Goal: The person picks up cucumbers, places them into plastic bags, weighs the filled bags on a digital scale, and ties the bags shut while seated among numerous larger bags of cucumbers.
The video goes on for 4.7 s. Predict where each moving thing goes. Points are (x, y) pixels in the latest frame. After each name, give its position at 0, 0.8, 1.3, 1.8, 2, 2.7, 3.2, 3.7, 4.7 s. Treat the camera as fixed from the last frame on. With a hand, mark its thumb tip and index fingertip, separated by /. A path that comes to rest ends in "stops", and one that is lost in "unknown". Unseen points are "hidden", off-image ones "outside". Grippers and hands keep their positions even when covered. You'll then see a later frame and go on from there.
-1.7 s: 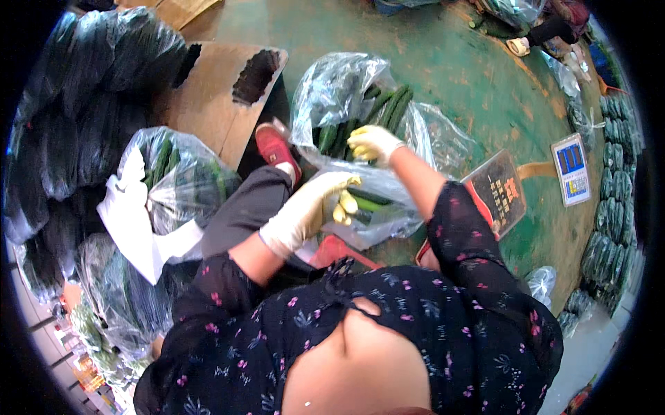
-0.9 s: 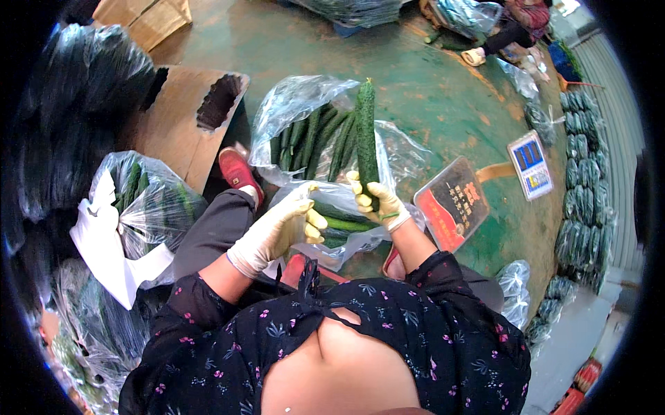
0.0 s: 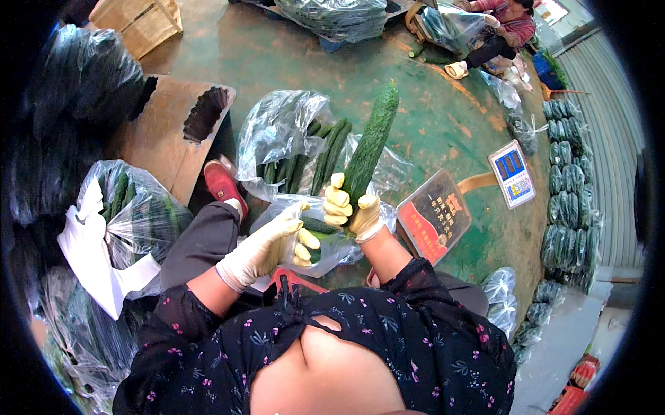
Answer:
large clear plastic bag of cucumbers: (303, 148) (303, 148) (293, 146) (291, 135) (302, 152) stops
small clear plastic bag: (324, 233) (319, 223) (296, 215) (288, 214) (289, 215) (288, 209) (310, 223) (324, 232) (293, 217)
dark green cucumber: (371, 145) (358, 166) stops
dark green cucumber: hidden hidden hidden hidden hidden (287, 142) (335, 162) stops
slender green cucumber: hidden hidden hidden hidden hidden hidden (351, 167) (373, 172) (311, 221)
left hand: (298, 221)/(309, 206) (305, 235)/(312, 219) (294, 227)/(299, 212) (285, 227)/(291, 213) (289, 229)/(294, 215) (288, 225)/(290, 212) (289, 221)/(295, 208) (289, 214)/(297, 198) (295, 226)/(294, 210)
right hand: (366, 203)/(339, 183) (337, 190)/(341, 188) (303, 144)/(306, 150) (256, 139)/(251, 126) (301, 157)/(309, 152) (269, 156)/(287, 150) (342, 187)/(335, 185) (364, 187)/(362, 182) (264, 180)/(275, 179)

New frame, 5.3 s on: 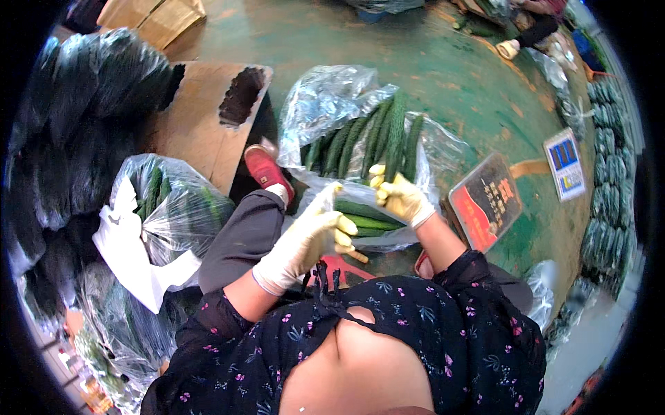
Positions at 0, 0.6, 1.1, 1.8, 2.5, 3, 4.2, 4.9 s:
small clear plastic bag: (364, 220) (369, 226) (336, 215) (372, 243) (372, 229) (340, 214) (343, 213) (367, 220)
dark green cucumber: (395, 137) (370, 230) (370, 230) hidden hidden hidden hidden hidden
long curved cucumber: hidden hidden (316, 159) (407, 150) (420, 138) (414, 137) stops
slender light green cucumber: hidden hidden hidden hidden hidden (347, 158) (366, 130) (371, 225)
left hand: (338, 212)/(341, 187) (339, 214)/(344, 194) (341, 226)/(342, 205) (324, 198)/(332, 176) (358, 240)/(363, 225) (340, 243)/(346, 226) (341, 237)/(348, 225) (318, 201)/(327, 185)
right hand: (384, 187)/(374, 172) (390, 221)/(383, 221) (317, 152)/(317, 156) (373, 223)/(354, 203) (410, 164)/(411, 168) (344, 125)/(361, 123) (350, 162)/(355, 164) (394, 236)/(385, 215)

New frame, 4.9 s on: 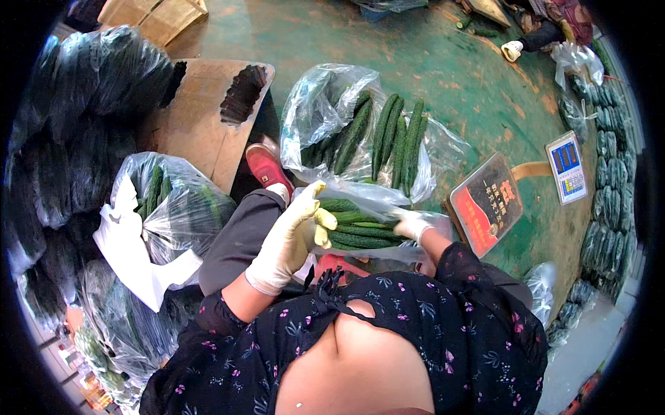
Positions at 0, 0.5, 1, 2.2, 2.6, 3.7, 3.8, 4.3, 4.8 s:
large clear plastic bag of cucumbers: (351, 132) (351, 132) (340, 129) (341, 130) (368, 138) (360, 137) (352, 133) (346, 127) (359, 125)
small clear plastic bag: (364, 222) (355, 208) (339, 204) (337, 211) (351, 212) (320, 212) (333, 210) (349, 206) (346, 210)
slender light green cucumber: (369, 225) (371, 200) hidden hidden hidden hidden hidden hidden hidden
thick bent cucumber: hidden hidden hidden hidden hidden (323, 109) (323, 109) (323, 109) (356, 117)
left hand: (314, 204)/(324, 187) (327, 228)/(339, 222) (312, 222)/(325, 216) (321, 227)/(334, 222) (329, 231)/(341, 225) (323, 228)/(335, 219) (317, 228)/(330, 219) (322, 225)/(333, 219) (328, 221)/(338, 220)
right hand: (392, 234)/(383, 214) (337, 158)/(337, 159) (328, 151)/(330, 142) (305, 88)/(307, 91) (428, 108)/(423, 101) (277, 200)/(279, 195) (292, 188)/(303, 183) (338, 75)/(338, 62) (364, 111)/(371, 108)

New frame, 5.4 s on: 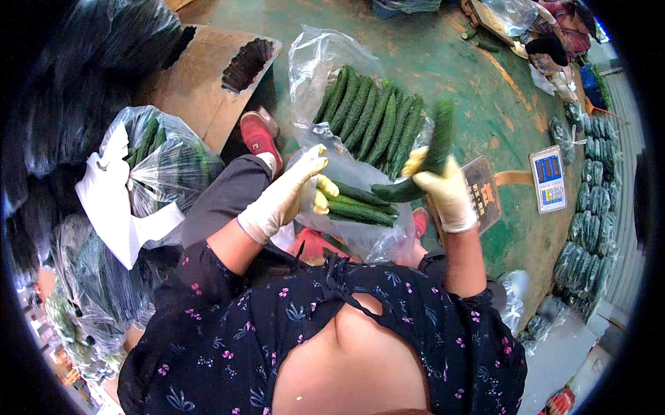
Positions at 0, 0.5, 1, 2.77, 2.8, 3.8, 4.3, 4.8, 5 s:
small clear plastic bag: (362, 207) (355, 200) (345, 174) (351, 209) (350, 210) (337, 172) (333, 172) (347, 220) (344, 229)
thick bent cucumber: (434, 161) (356, 208) (356, 208) hidden hidden hidden hidden hidden hidden
dark green cucumber: (384, 130) (384, 130) (388, 129) (365, 231) (371, 229) (371, 229) (371, 229) hidden hidden
dark green cucumber: hidden hidden hidden (364, 102) (364, 102) (354, 82) (342, 89) (349, 231) (345, 256)
left hand: (322, 157)/(329, 150) (327, 165)/(337, 162) (336, 183)/(336, 173) (334, 226)/(335, 229) (333, 237)/(332, 239) (319, 238)/(332, 219) (328, 229)/(334, 208) (322, 224)/(308, 233) (312, 235)/(302, 238)
right hand: (422, 176)/(419, 149) (389, 227)/(388, 230) (373, 148)/(379, 158) (406, 249)/(406, 241) (405, 253)/(405, 247) (347, 147)/(347, 125) (327, 147)/(325, 130) (385, 233)/(386, 222) (403, 239)/(403, 237)

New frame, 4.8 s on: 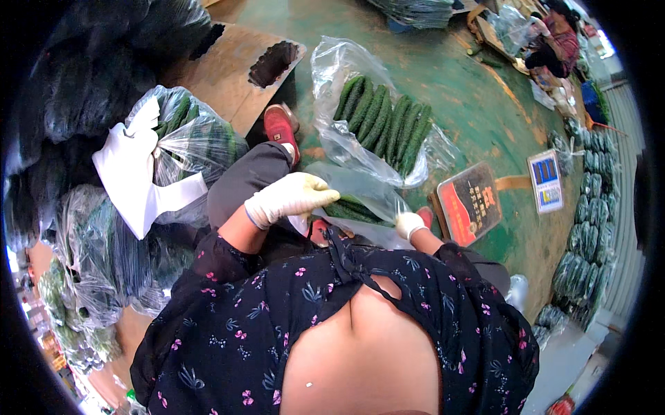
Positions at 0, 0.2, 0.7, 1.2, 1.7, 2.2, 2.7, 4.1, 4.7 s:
small clear plastic bag: (355, 202) (353, 208) (362, 232) stops
dark green cucumber: (359, 209) (355, 231) hidden hidden hidden hidden hidden hidden hidden
bunch of white plastic bags: hidden hidden (226, 255) (264, 215) (242, 227) (195, 275) (252, 200) (216, 250) (216, 250)
flat stack of white plastic bags: (130, 171) (130, 171) (130, 171) (130, 171) (130, 171) (130, 171) (130, 171) (136, 171) (118, 156)
left hand: (335, 198)/(321, 209) (326, 209)/(315, 214) (202, 236)/(200, 225) (258, 221)/(247, 204) (224, 216)/(228, 222) (204, 292)/(198, 274) (239, 248)/(226, 227) (141, 186)/(134, 184) (72, 156)/(77, 164)
right hand: (388, 226)/(389, 216) (405, 231)/(405, 231) (409, 198)/(409, 182) (427, 205)/(424, 189) (406, 187)/(396, 166) (216, 302)/(212, 280) (261, 253)/(258, 239) (344, 200)/(334, 190) (364, 201)/(353, 193)

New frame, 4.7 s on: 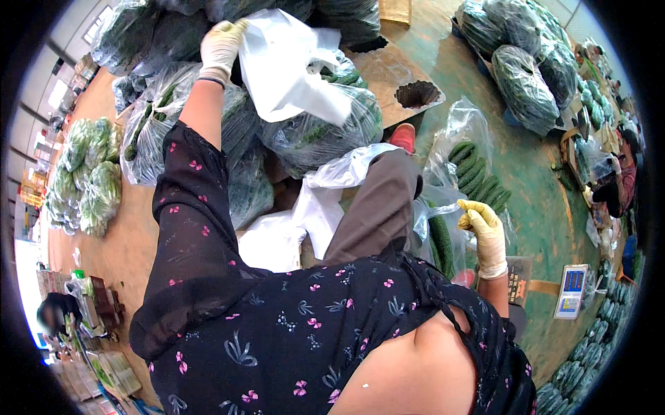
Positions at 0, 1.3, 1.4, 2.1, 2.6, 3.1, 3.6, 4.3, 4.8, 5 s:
flat stack of white plastic bags: (283, 64) (327, 139) (327, 139) (297, 96) (289, 85) stops
thin translucent plastic bag: (272, 57) (475, 204) (484, 226) (477, 228) (472, 211) (456, 222) (486, 225) (432, 217) (471, 203) (477, 194)
left hand: (251, 27)/(246, 39) (432, 199)/(447, 163) (372, 156)/(357, 120) (258, 69)/(254, 70) (237, 30)/(222, 30) (437, 190)/(442, 193) (504, 185)/(512, 187) (459, 142)/(456, 162) (469, 175)/(467, 186) (470, 172)/(468, 185)
right hand: (471, 213)/(464, 205) (520, 231)/(515, 227) (535, 237)/(529, 231) (523, 226)/(519, 217) (486, 216)/(489, 217) (463, 230)/(467, 237) (496, 223)/(525, 194) (436, 248)/(433, 239) (462, 215)/(483, 220) (460, 211)/(484, 220)

